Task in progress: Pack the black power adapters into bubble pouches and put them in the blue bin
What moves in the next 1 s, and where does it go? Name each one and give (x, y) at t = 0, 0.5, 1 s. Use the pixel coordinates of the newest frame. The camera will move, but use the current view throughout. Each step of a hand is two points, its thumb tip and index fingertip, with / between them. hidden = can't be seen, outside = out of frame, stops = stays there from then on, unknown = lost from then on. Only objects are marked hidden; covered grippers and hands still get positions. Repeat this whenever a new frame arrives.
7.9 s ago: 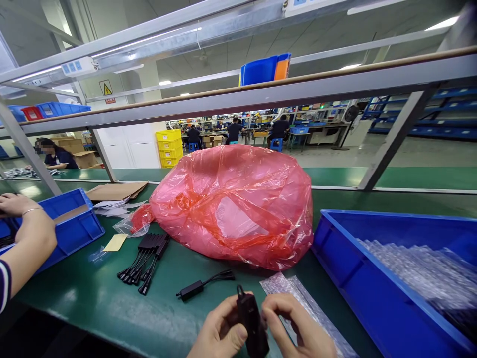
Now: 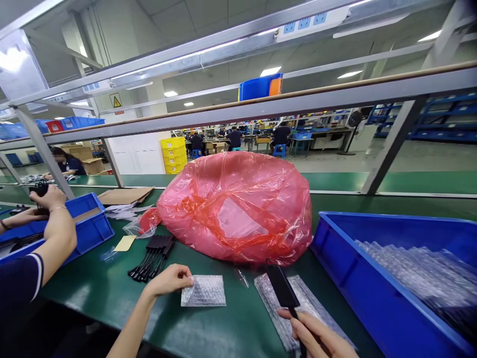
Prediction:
clear bubble pouch: (203, 291) (190, 287) (225, 315)
left hand: (195, 281)/(191, 285) (204, 308)/(210, 305) (238, 323)/(239, 326)

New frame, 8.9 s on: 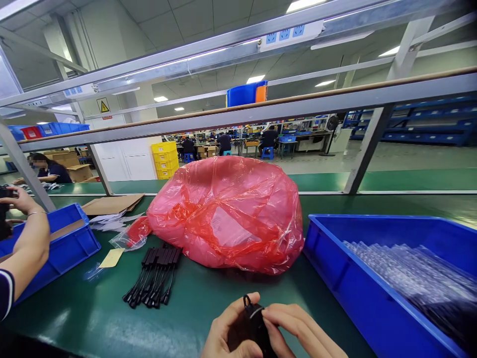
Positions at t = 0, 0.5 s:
black power adapter: (259, 330) (240, 319)
left hand: (256, 355)/(255, 298) (232, 324)/(235, 288)

